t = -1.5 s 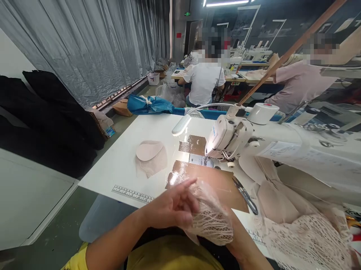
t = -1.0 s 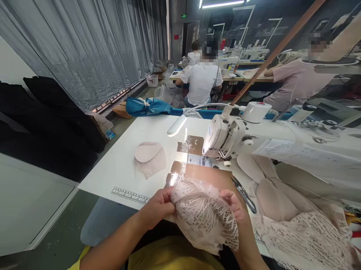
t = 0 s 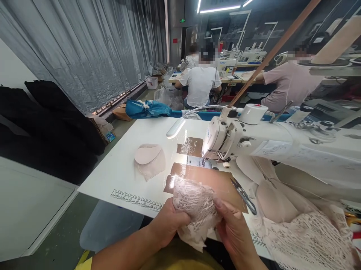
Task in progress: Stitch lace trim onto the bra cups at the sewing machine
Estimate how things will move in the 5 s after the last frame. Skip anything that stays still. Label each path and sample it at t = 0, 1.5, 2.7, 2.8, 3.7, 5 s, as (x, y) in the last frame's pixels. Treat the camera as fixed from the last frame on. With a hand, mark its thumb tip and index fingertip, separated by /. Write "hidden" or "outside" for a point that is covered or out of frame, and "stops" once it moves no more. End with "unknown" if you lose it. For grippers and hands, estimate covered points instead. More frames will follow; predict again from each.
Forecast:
beige lace-covered bra cup: (195, 210) (194, 230) (197, 224) (194, 225) (185, 168) (185, 157)
left hand: (198, 220)/(204, 199) (194, 223)/(192, 219) (199, 201)/(197, 208) (197, 195)/(193, 202) (204, 182)/(200, 185) (198, 165)/(203, 161)
right hand: (212, 199)/(204, 198) (196, 215)/(198, 222) (200, 198)/(202, 203) (202, 195)/(202, 199) (212, 181)/(201, 177) (217, 181)/(203, 170)

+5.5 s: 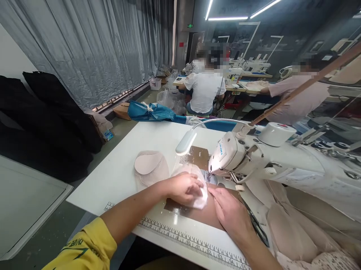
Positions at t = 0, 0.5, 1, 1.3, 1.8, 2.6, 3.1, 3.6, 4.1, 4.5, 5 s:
beige lace-covered bra cup: (191, 184) (191, 210) (191, 205) (201, 214) (199, 215) (191, 194) (189, 194) stops
left hand: (193, 195)/(203, 195) (195, 192)/(194, 189) (186, 168)/(186, 163) (201, 207)/(206, 202) (204, 197)/(211, 187) (201, 197)/(201, 194) (198, 195)/(195, 198) (200, 208)/(207, 208) (201, 207)/(208, 205) (202, 208)/(208, 206) (202, 205)/(208, 198)
right hand: (218, 197)/(208, 189) (215, 201)/(205, 196) (217, 202)/(207, 201) (222, 203)/(218, 209) (220, 199)/(208, 189) (223, 198)/(212, 190) (220, 211)/(207, 205) (222, 226)/(206, 212) (223, 226)/(206, 210) (226, 219)/(210, 205) (227, 219)/(211, 206)

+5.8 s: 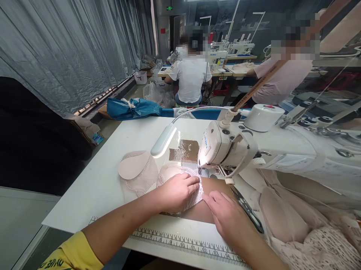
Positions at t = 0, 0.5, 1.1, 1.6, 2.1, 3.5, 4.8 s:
beige lace-covered bra cup: (180, 187) (179, 174) (176, 167) (176, 164) (176, 164) (177, 183) (182, 193)
beige lace-covered bra cup: (136, 170) (136, 170) (136, 170) (136, 170) (136, 170) (131, 154) (135, 158)
left hand: (189, 196)/(200, 187) (189, 183)/(200, 176) (193, 180)/(201, 177) (191, 175)/(200, 171) (190, 175)/(199, 171) (152, 160)/(157, 153) (196, 193)/(200, 180)
right hand: (217, 207)/(203, 200) (214, 194)/(199, 185) (212, 189)/(199, 178) (212, 187)/(199, 177) (210, 186)/(199, 177) (204, 195)/(195, 197) (209, 188)/(198, 182)

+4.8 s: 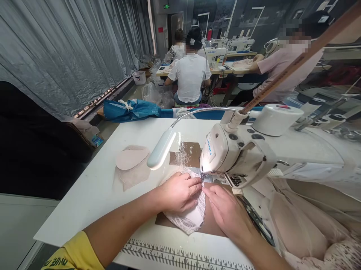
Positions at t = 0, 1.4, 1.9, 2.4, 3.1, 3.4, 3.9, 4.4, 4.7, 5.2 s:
beige lace-covered bra cup: (184, 201) (182, 176) (181, 175) stops
left hand: (199, 202)/(203, 186) (197, 188)/(203, 181) (196, 187)/(203, 179) (196, 196)/(202, 187) (193, 192)/(199, 192) (198, 197)/(202, 191) (198, 197)/(201, 193) (199, 194)/(201, 189) (198, 198)/(201, 195) (199, 199)/(204, 192)
right hand: (213, 196)/(201, 188) (212, 192)/(202, 184) (212, 193)/(201, 184) (213, 190)/(204, 181) (214, 196)/(200, 187) (215, 196)/(201, 185) (215, 199)/(200, 188) (215, 192)/(204, 182) stops

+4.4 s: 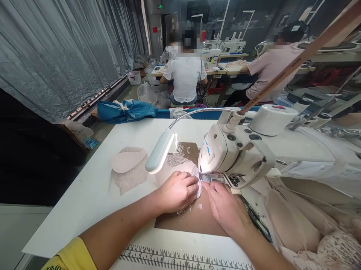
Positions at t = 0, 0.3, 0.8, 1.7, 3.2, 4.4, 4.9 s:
beige lace-covered bra cup: (178, 175) (178, 176) (177, 175) (179, 175) (179, 172) (170, 159) (170, 156)
left hand: (198, 195)/(200, 189) (197, 199)/(200, 196) (198, 199)/(203, 192) (196, 200)/(195, 200) (196, 196)/(201, 190) (183, 169)/(190, 162) (132, 162)/(127, 156)
right hand: (214, 192)/(202, 182) (213, 194)/(202, 185) (213, 193)/(201, 183) (206, 189)/(200, 180) (214, 197)/(201, 189) (210, 193)/(200, 185) (211, 195)/(201, 187)

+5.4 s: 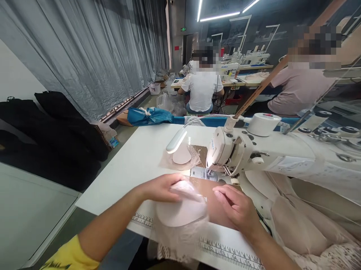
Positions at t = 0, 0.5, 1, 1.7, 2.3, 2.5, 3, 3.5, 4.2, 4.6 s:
beige lace-covered bra cup: (179, 210) (195, 203) (196, 204) (197, 203) (195, 203) (195, 201) (191, 191) (191, 190) (188, 184) (188, 184)
left hand: (179, 201)/(187, 187) (196, 184)/(198, 181) (194, 186)/(193, 182) (198, 176)/(199, 179) (204, 191)/(209, 180) (204, 190)/(209, 178) (200, 182)/(207, 177) (202, 188)/(204, 186) (201, 185)/(208, 181) (202, 188)/(211, 182)
right hand: (217, 194)/(212, 194) (209, 198)/(211, 205) (209, 196)/(209, 202) (212, 194)/(208, 190) (212, 191)/(207, 181) (212, 190)/(208, 181) (216, 188)/(210, 181) (218, 191)/(207, 185) (219, 187)/(211, 180) (217, 188)/(208, 181)

